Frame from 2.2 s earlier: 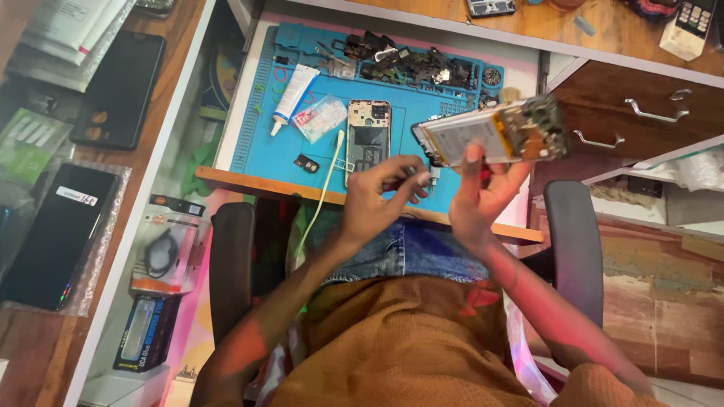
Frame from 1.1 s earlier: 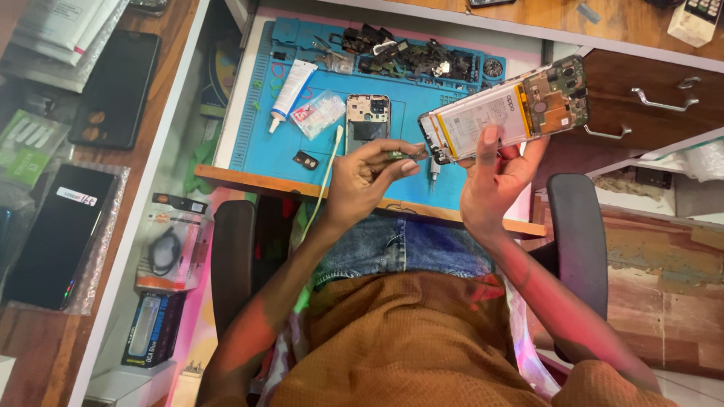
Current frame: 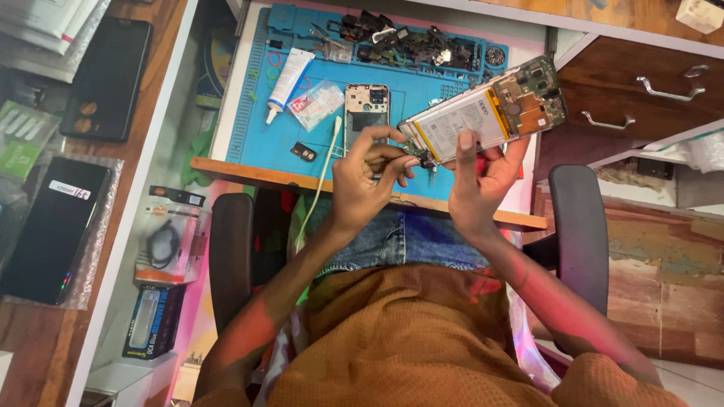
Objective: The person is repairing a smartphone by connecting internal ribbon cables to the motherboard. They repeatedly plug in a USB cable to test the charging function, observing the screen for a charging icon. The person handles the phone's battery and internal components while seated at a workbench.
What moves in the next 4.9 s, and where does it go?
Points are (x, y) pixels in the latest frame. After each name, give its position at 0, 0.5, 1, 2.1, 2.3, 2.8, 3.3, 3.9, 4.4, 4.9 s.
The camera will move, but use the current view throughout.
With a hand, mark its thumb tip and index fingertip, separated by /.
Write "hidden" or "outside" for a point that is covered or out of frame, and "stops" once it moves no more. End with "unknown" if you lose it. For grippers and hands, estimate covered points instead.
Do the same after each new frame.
opened smartphone with exposed battery: (484, 112) (485, 108) (482, 113) (491, 113) (492, 114) (485, 121) (479, 116) (479, 122) (489, 125) (485, 137)
left hand: (409, 158)/(403, 139) (417, 165)/(414, 128) (418, 167)/(412, 138) (424, 176)/(422, 151) (425, 173)/(421, 143) (418, 167)/(410, 148) (413, 161)/(389, 128) (409, 160)/(381, 102) (409, 164)/(398, 125) (410, 170)/(390, 135)
right hand: (466, 141)/(517, 106) (476, 128)/(510, 99) (475, 132)/(509, 99) (480, 140)/(517, 108) (478, 142)/(512, 113) (465, 148)/(519, 120) (458, 149)/(508, 112) (430, 157)/(486, 118) (430, 165)/(515, 122) (433, 170)/(520, 130)

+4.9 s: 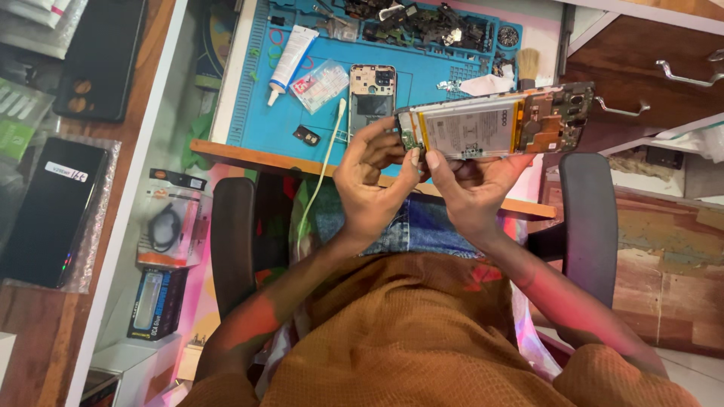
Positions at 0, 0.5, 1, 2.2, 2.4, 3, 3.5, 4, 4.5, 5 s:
opened smartphone with exposed battery: (496, 122) (492, 117) (511, 134) (504, 128) (502, 130) (501, 117) (505, 114) (491, 102) (489, 104) (483, 99)
small green charging circuit board: (408, 138) (409, 135) (420, 129) (415, 137) (413, 137) (423, 134) (428, 138) (423, 134) (419, 136) (419, 147)
left hand: (415, 156)/(394, 118) (414, 152)/(397, 116) (417, 146)/(402, 101) (410, 145)/(409, 111) (412, 147)/(406, 112) (422, 152)/(406, 99) (423, 160)/(415, 114) (416, 149)/(404, 100) (414, 155)/(406, 116) (409, 138)/(408, 95)
right hand: (438, 157)/(533, 115) (439, 158)/(472, 122) (441, 152)/(482, 120) (438, 150)/(478, 119) (436, 152)/(466, 123) (436, 151)/(501, 109) (439, 150)/(497, 107) (446, 141)/(489, 98) (435, 147)/(488, 97) (431, 143)/(477, 92)

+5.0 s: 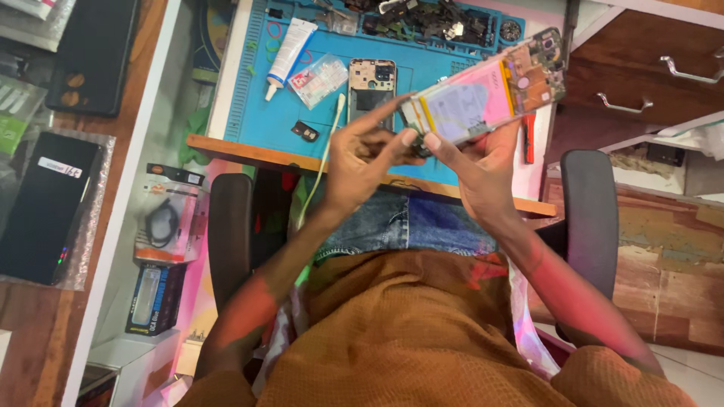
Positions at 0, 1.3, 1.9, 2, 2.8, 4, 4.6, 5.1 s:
opened smartphone with exposed battery: (484, 95) (492, 79) (479, 83) (478, 83) (472, 87) (484, 84) stops
small green charging circuit board: (420, 144) (434, 130) (429, 134) (426, 138) (425, 140) (431, 137) (428, 133) (424, 135)
white USB charging cable: (322, 165) (307, 199) (411, 139) (409, 139) (408, 142) (412, 139) (384, 181) (382, 182)
left hand: (409, 134)/(408, 91) (370, 114)/(381, 114) (409, 144)/(417, 139) (409, 143)/(416, 139) (405, 146)/(414, 151) (406, 142)/(412, 138) stops
right hand: (432, 139)/(478, 87) (447, 130)/(491, 70) (445, 129)/(472, 81) (441, 136)/(468, 84) (443, 134)/(466, 85) (448, 133)/(474, 80) (439, 133)/(480, 83) (436, 139)/(476, 85)

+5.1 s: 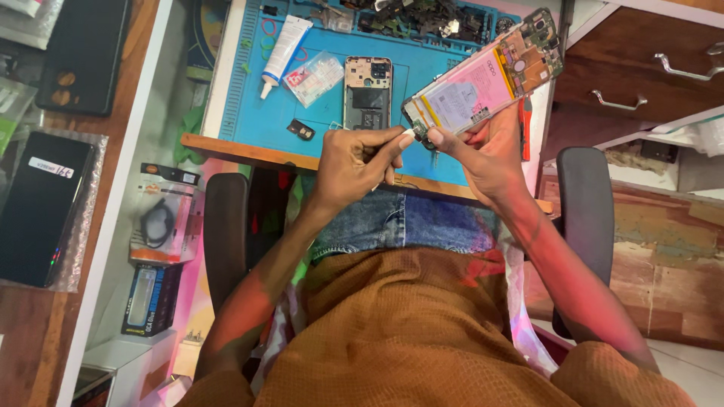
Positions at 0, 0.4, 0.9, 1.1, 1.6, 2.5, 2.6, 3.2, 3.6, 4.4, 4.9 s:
opened smartphone with exposed battery: (483, 80) (486, 81) (477, 80) (468, 84) (461, 112) (459, 124) (453, 122) (438, 105) (432, 109) (385, 62) (377, 59)
white USB charging cable: (380, 180) (408, 135) (314, 233) (313, 234) (324, 228) (341, 220) (339, 218) (357, 223) (362, 225) (355, 220) (365, 219)
left hand: (406, 138)/(412, 134) (409, 139)/(415, 132) (408, 141)/(402, 128) (409, 140)/(397, 121) (393, 155)/(389, 136) (400, 149)/(401, 151) (396, 144)/(397, 144) (402, 151)/(398, 139) (407, 154)/(397, 157) (381, 119)/(386, 103) (379, 114)/(384, 98)
right hand: (434, 136)/(474, 81) (434, 136)/(479, 78) (428, 135)/(472, 73) (422, 144)/(461, 83) (441, 170)/(434, 97) (438, 150)/(429, 116) (436, 146)/(429, 115) (430, 130)/(429, 114) (425, 130)/(425, 113) (424, 134)/(410, 130) (392, 158)/(378, 163)

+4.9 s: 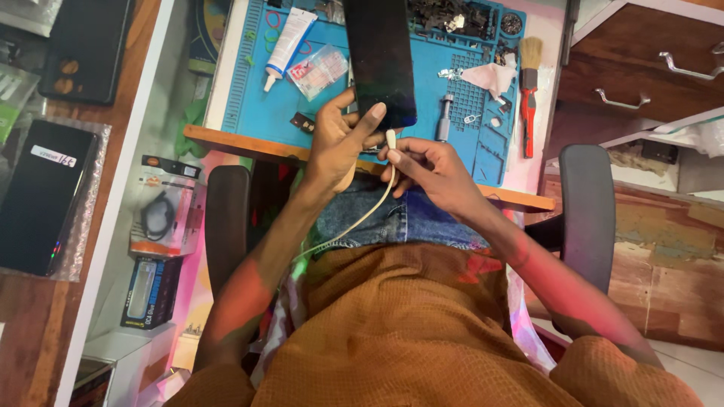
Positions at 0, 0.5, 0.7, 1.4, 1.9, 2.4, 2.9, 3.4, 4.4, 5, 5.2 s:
opened smartphone with exposed battery: (380, 52) (385, 54) (389, 55) (430, 113) (423, 114) (409, 138) (418, 109) (418, 115) (416, 119) stops
white USB charging cable: (366, 214) (368, 214) (369, 213) (355, 225) (353, 226) (358, 241) (358, 224) (350, 226) stops
left hand: (381, 107)/(387, 92) (385, 109)/(385, 107) (386, 115)/(393, 105) (398, 147)/(408, 142) (399, 150)/(407, 149) (391, 184)/(412, 180) (399, 149)/(406, 143) (395, 152)/(399, 151) (396, 156)/(398, 155) stops
right hand: (394, 153)/(380, 157) (393, 154)/(378, 155) (393, 155)/(380, 156) (479, 104)/(481, 47) (458, 118)/(460, 74) (432, 180)/(448, 115) (454, 134)/(447, 100) (451, 132)/(444, 105) (445, 139)/(441, 113) stops

